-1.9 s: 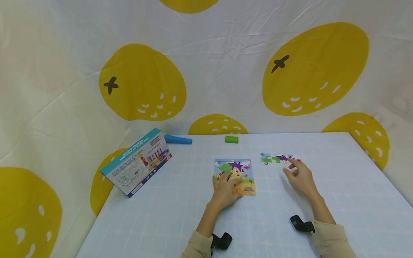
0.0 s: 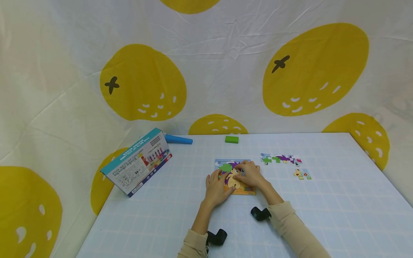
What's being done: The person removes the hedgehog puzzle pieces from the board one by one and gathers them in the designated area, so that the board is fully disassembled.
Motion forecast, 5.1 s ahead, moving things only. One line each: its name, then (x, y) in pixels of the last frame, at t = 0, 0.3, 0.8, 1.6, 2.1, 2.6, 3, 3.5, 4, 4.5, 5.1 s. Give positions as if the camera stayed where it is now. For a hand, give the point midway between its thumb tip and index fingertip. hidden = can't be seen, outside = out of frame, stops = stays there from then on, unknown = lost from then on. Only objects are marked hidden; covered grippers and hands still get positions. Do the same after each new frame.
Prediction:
puzzle piece with hedgehog face and chest: (233, 176) (233, 176) (233, 175) (234, 174) (234, 174) (234, 172) (234, 174) (243, 172) (270, 174) (286, 174) (284, 173)
right hand: (234, 174) (233, 173) (232, 173) (232, 174) (232, 173) (230, 172) (232, 170) (244, 167) (271, 168) (285, 168) (284, 172)

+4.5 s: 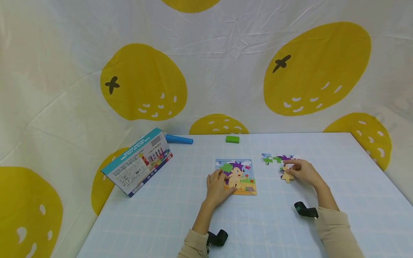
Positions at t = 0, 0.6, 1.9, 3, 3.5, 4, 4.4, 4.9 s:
right hand: (286, 168) (285, 172) (284, 171) (247, 160) (222, 167) (219, 173) (220, 176) (222, 176)

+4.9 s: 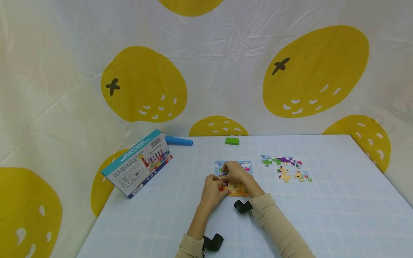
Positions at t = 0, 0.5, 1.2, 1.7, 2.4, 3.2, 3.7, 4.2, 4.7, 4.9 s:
puzzle piece with purple spikes and flower: (221, 177) (222, 177) (222, 177) (224, 176) (243, 175) (268, 175) stops
right hand: (222, 177) (222, 179) (222, 180) (222, 175) (243, 169) (267, 172) (266, 176) stops

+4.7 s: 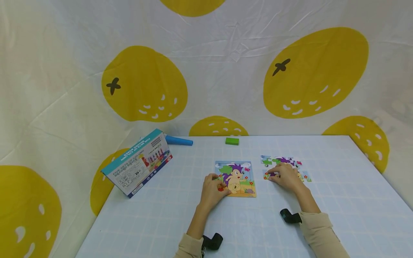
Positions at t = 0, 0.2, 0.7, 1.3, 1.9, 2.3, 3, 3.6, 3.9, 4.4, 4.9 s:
corner puzzle piece with grass and rock: (248, 190) (248, 190) (248, 190) (248, 190) (248, 190) (247, 190) (247, 189) (247, 188) (248, 186) (264, 186) (300, 188)
left hand: (228, 191) (228, 191) (228, 191) (233, 190) (237, 194) stops
right hand: (269, 177) (269, 177) (266, 172) (243, 185) (243, 187) (242, 188) (242, 187) (243, 187) (244, 183) (260, 181) (299, 186)

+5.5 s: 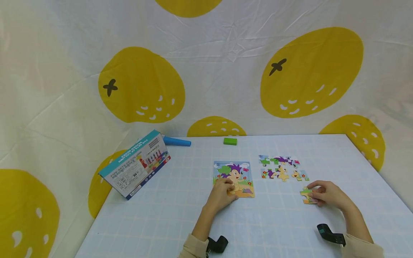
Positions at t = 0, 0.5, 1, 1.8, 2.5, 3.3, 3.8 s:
right hand: (310, 194) (308, 194) (308, 194) (273, 173) (233, 188) stops

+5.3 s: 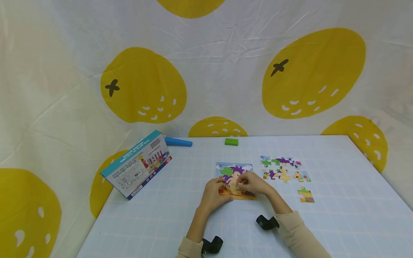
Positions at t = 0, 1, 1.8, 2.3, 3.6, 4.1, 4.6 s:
puzzle piece with hedgehog belly and feet: (236, 188) (285, 190) (288, 193) stops
right hand: (237, 190) (288, 188) (290, 191) (289, 196) (293, 198) (291, 196) (269, 180)

